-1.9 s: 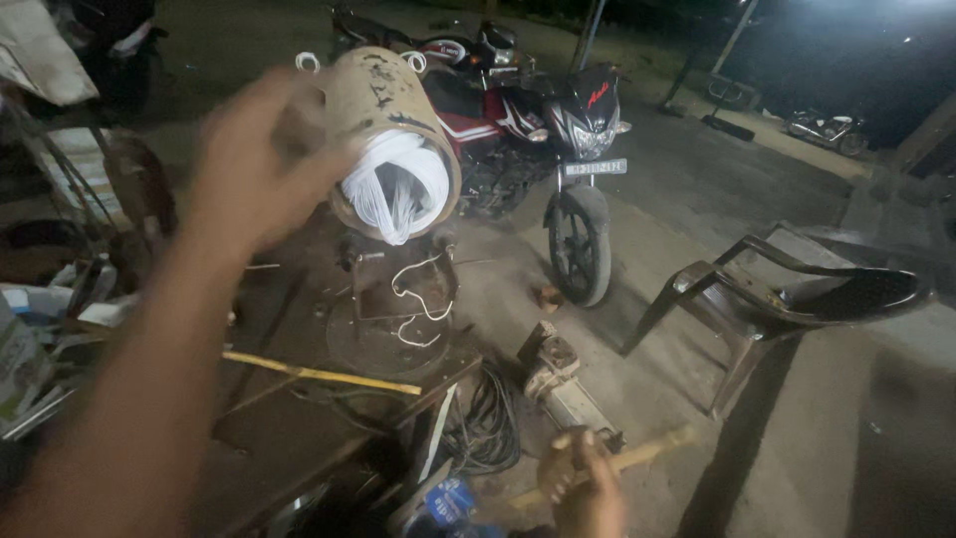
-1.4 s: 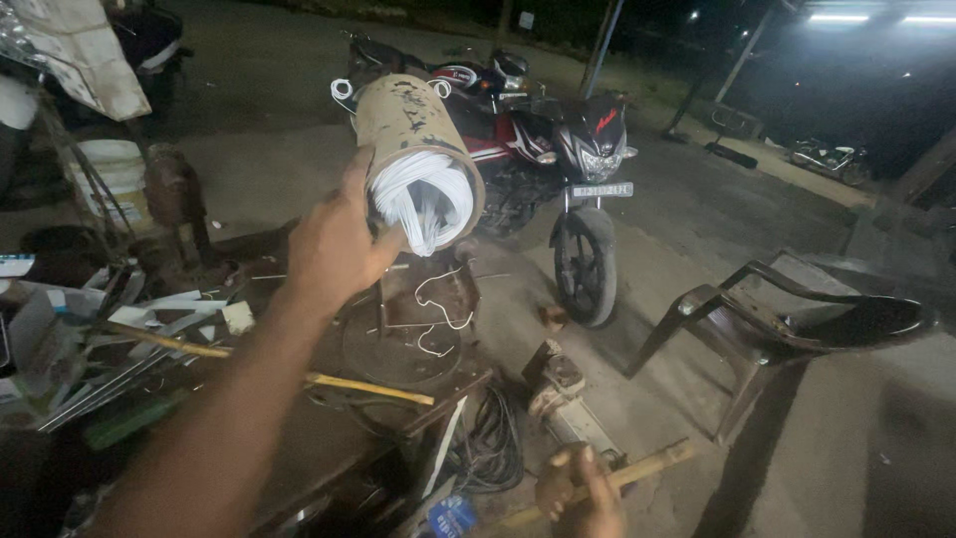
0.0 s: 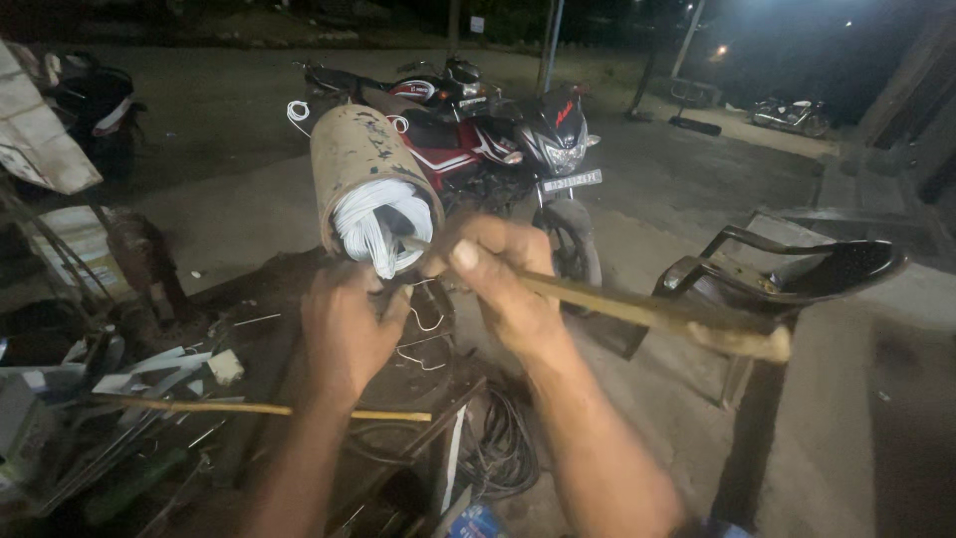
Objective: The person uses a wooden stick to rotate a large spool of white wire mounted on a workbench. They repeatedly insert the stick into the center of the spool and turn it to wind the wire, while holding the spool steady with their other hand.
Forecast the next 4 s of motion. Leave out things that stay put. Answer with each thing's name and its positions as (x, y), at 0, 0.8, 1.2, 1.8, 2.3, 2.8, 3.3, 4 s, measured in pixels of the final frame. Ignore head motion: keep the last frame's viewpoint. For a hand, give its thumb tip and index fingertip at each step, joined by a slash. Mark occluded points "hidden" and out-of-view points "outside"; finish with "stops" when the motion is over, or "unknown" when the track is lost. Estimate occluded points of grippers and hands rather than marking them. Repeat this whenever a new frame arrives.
flat wooden stick: (575, 294) (543, 253) (560, 298) (542, 282) (480, 235) (546, 333) (560, 330) (534, 283)
left hand: (406, 292)/(379, 289) (402, 322)/(387, 280) (409, 329)/(394, 272) (399, 313)/(368, 261) (412, 324)/(397, 273) (396, 305)/(380, 263) (397, 317)/(389, 288) (399, 310)/(380, 266)
right hand: (468, 253)/(441, 264) (458, 192)/(422, 235) (454, 216)/(425, 272) (468, 225)/(432, 245) (414, 180)/(392, 230) (450, 236)/(424, 281) (517, 280)/(472, 297) (464, 202)/(436, 257)

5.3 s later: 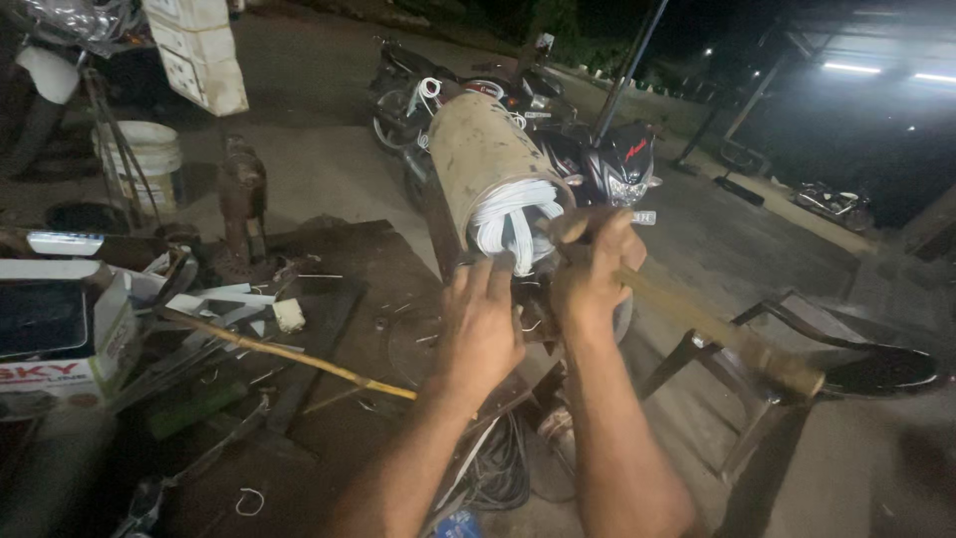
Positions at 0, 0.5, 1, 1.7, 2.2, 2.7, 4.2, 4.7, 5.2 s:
flat wooden stick: (657, 299) (725, 311) (608, 409) (679, 385) (622, 324) (634, 266) (645, 389) (611, 317) (587, 263)
left hand: (518, 310)/(506, 251) (514, 307)/(502, 253) (511, 308)/(494, 241) (531, 277)/(495, 270) (506, 298)/(504, 263) (506, 296)/(502, 263) (516, 286)/(495, 276) (508, 288)/(507, 267) (507, 289)/(497, 272)
right hand: (633, 221)/(572, 232) (637, 200)/(583, 249) (624, 401)/(573, 396) (727, 397)/(643, 387) (602, 240)/(555, 243) (591, 172)/(547, 211) (704, 425)/(669, 392) (614, 294)/(591, 280) (541, 192)/(527, 213)

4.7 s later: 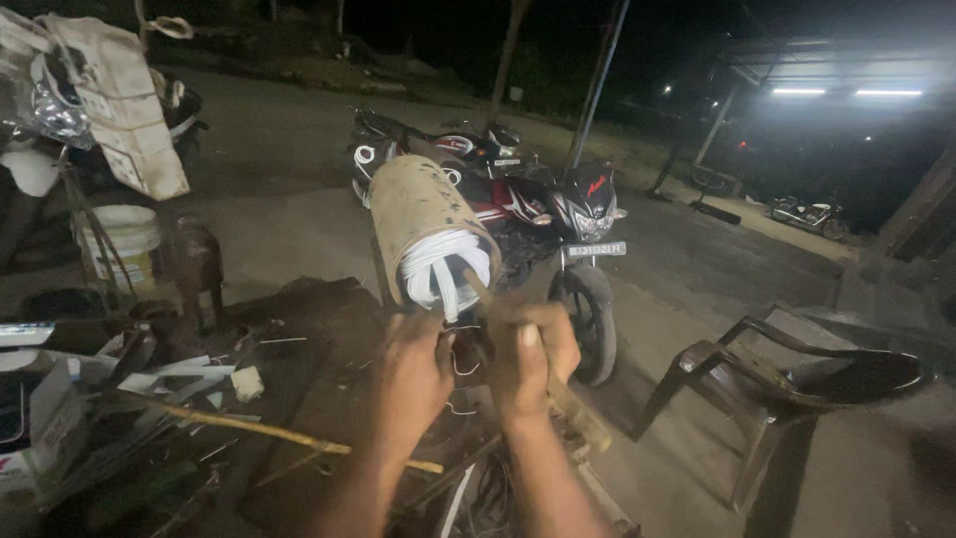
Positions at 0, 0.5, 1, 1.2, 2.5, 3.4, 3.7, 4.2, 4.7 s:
flat wooden stick: (535, 359) (499, 309) (596, 427) (614, 457) (555, 337) (587, 464) (561, 464) (513, 426) (482, 308)
left hand: (445, 338)/(443, 318) (444, 339)/(433, 324) (452, 340)/(428, 308) (453, 337)/(435, 311) (452, 345)/(449, 322) (443, 347)/(438, 312) (443, 347)/(438, 324) (465, 359)/(458, 338) (445, 353)/(436, 316)
right hand: (532, 335)/(516, 324) (445, 248)/(442, 267) (604, 373)/(587, 389) outside/(681, 522) (541, 303)/(511, 302) (561, 399)/(518, 410) (595, 529)/(553, 509) (468, 354)/(458, 349) (451, 249)/(444, 265)

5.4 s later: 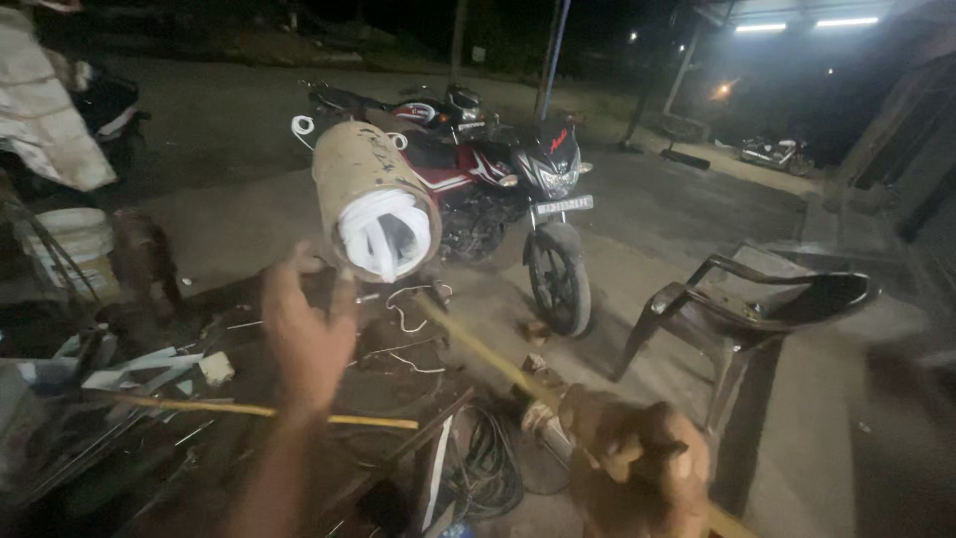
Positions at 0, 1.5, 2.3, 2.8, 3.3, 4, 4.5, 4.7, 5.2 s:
flat wooden stick: (575, 418) (567, 340) (497, 316) (539, 257) (564, 366) (499, 373) (489, 306) (524, 293) (506, 420)
left hand: (348, 276)/(305, 243) (369, 310)/(362, 266) (354, 313)/(351, 265) (354, 318)/(297, 256) (354, 317)/(310, 255) (348, 330)/(349, 260) (347, 332)/(336, 263) (347, 330)/(327, 265) (350, 323)/(342, 261)
right hand: (686, 473)/(629, 472) (559, 310)/(521, 320) (444, 249)/(434, 238) (481, 201)/(449, 210) (568, 318)/(538, 308) (449, 280)/(445, 267) (429, 241)/(415, 231) (462, 230)/(443, 224) (491, 368)/(478, 354)

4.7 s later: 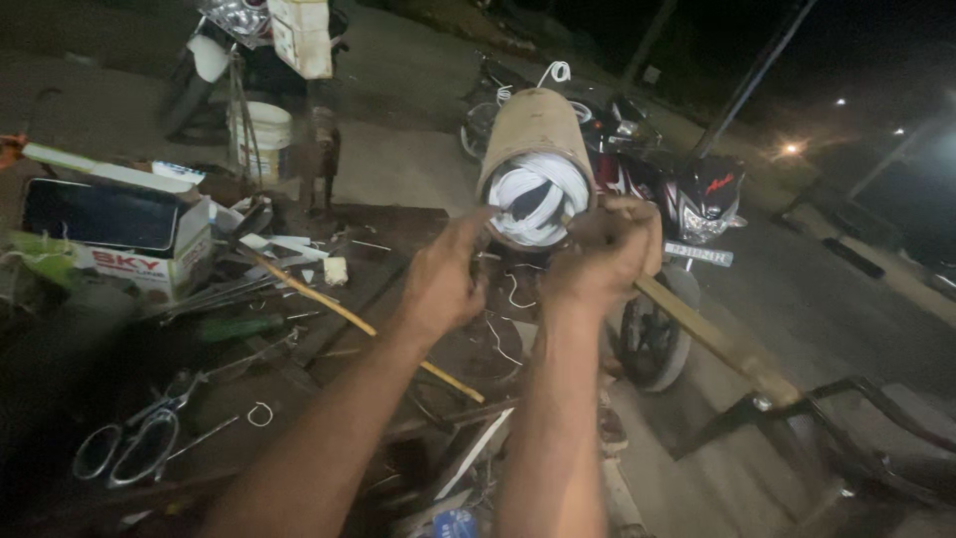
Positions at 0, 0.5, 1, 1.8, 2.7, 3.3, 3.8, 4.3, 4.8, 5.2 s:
flat wooden stick: (672, 306) (623, 415) (628, 383) (606, 407) (550, 411) (650, 400) (624, 354) (572, 288) (625, 406) (645, 339)
left hand: (477, 273)/(488, 206) (484, 267)/(505, 207) (488, 262)/(487, 195) (553, 233)/(477, 183) (533, 236)/(489, 189) (514, 230)/(509, 184) (511, 231)/(491, 149) (498, 234)/(479, 147) (535, 241)/(509, 125) (523, 211)/(527, 130)
right hand: (634, 220)/(617, 207) (627, 359)/(620, 339) (621, 310)/(615, 295) (602, 365)/(596, 349) (530, 407)/(552, 397) (670, 465)/(657, 448) (655, 364)/(623, 347) (579, 230)/(563, 225) (647, 429)/(622, 401) (665, 347)/(637, 336)

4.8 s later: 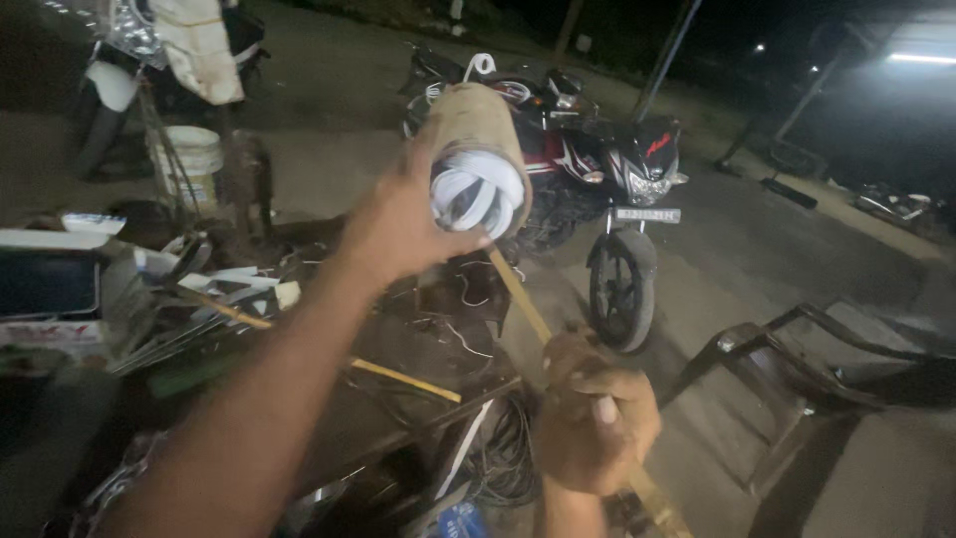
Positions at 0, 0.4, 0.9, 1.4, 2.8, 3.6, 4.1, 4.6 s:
flat wooden stick: (583, 396) (591, 329) (576, 323) (608, 373) (745, 180) (630, 104) (648, 114) (717, 258)
tan cylinder wound with white wire: (475, 164) (487, 156) (483, 163) (482, 160) (488, 159) (483, 157) (483, 138) (470, 163)
left hand: (479, 246)/(433, 134) (462, 218)/(453, 136) (456, 216)/(453, 146) (471, 220)/(426, 148) (466, 174)/(472, 151) (504, 180)/(504, 174) (508, 172)/(515, 171) (498, 140)/(499, 139)
right hand: (604, 414)/(580, 391) (609, 334)/(584, 326) (605, 308)/(578, 299) (659, 416)/(643, 383) (953, 248)/(765, 103) (843, 80)/(708, 29) (910, 56)/(771, 19) outside/(922, 273)

